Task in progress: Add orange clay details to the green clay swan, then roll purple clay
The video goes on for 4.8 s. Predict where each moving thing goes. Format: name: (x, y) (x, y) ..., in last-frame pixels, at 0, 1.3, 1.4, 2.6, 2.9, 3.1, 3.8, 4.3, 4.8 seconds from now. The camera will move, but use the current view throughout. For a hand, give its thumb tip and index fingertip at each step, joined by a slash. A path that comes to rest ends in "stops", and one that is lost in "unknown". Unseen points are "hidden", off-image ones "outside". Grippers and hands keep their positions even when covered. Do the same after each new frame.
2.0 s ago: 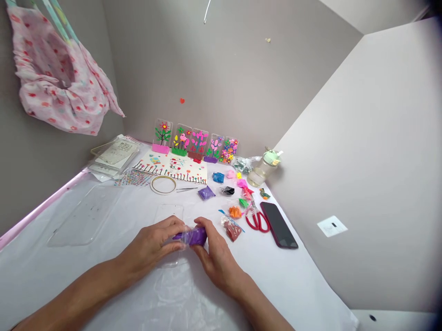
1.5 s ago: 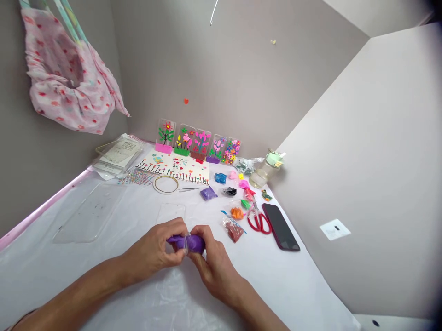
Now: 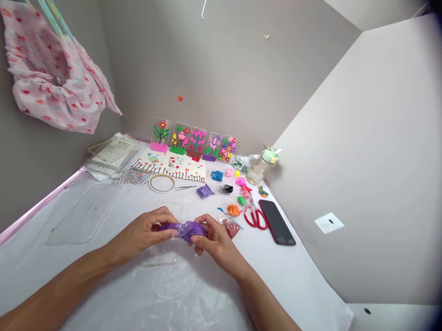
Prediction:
purple clay in clear wrapper: (191, 231) (195, 225) (193, 227) (209, 213) stops
piece of purple clay: (169, 228) (161, 218) (160, 217) (173, 247) (159, 223) (176, 250) hidden hidden (208, 274)
clear phone case: (161, 237) (161, 237) (161, 237) (161, 237) (147, 245) (136, 243) stops
left hand: (180, 229)/(179, 234) (176, 218)/(172, 222) (176, 215)/(169, 222) (185, 236)/(170, 255) (177, 223)/(177, 226) (185, 231)/(197, 223) (163, 203)/(188, 207) (177, 217)/(179, 222) (172, 217)/(176, 215)
right hand: (190, 237)/(194, 230) (195, 232)/(195, 222) (194, 234)/(194, 224) (211, 219)/(209, 208) (215, 213)/(215, 199) (179, 252)/(187, 215) (190, 310)/(185, 272) (163, 321)/(180, 256) (200, 284)/(202, 243)

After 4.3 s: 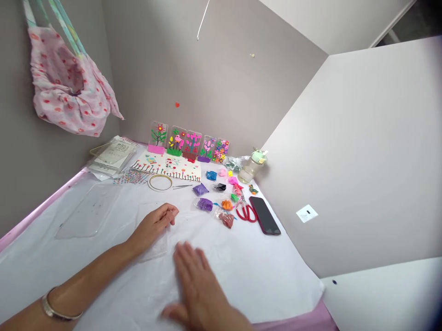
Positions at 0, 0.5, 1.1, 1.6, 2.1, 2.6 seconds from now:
piece of purple clay: hidden (205, 258) (211, 270) stops
left hand: (177, 210)/(178, 216) (173, 211)/(175, 211) (180, 221)/(183, 221) (187, 235)/(190, 236) (185, 240)/(190, 242) (187, 235)/(188, 239)
right hand: (167, 300)/(181, 246) (198, 266)/(200, 233) (215, 272)/(209, 269) (194, 286)/(192, 250) (181, 301)/(188, 251) (206, 287)/(201, 248)

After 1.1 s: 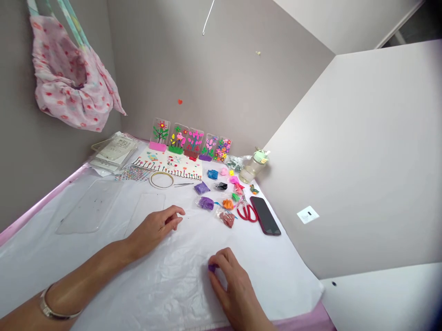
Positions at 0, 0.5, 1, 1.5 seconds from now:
left hand: (182, 219)/(185, 218) (189, 232)/(192, 233) (186, 238)/(191, 239) (189, 233)/(189, 236)
right hand: (216, 270)/(210, 267) (195, 283)/(193, 247) (182, 298)/(189, 248) (207, 284)/(203, 246)

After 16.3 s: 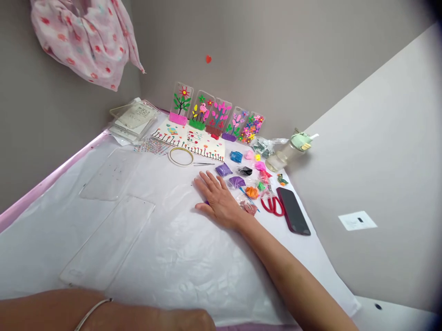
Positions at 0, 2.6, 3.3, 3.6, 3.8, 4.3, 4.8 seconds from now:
piece of purple clay: (209, 202) (227, 225) (200, 230) (210, 228) (216, 227) (231, 225) (234, 226)
right hand: (189, 213)/(191, 184) (195, 226)/(198, 194) (183, 277)/(179, 222) (188, 268)/(189, 215) (192, 251)/(192, 207) (222, 203)/(221, 178) (180, 234)/(183, 194)

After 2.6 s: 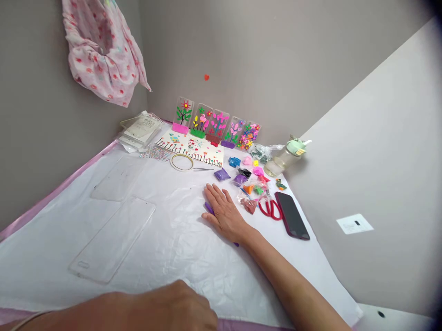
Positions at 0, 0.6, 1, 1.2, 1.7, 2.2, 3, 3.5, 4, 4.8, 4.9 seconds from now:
piece of purple clay: (222, 224) (196, 228) (205, 226) (210, 225) (224, 223) (227, 224) (232, 226) (236, 225) (236, 245) (226, 218) hidden
right hand: (193, 225)/(197, 196) (179, 271)/(178, 221) (184, 263)/(187, 215) (189, 247)/(190, 208) (217, 204)/(218, 181) (178, 232)/(182, 196) (227, 203)/(218, 183) (223, 185)/(216, 179) (219, 204)/(215, 202) (217, 221)/(220, 198) (204, 236)/(205, 206)

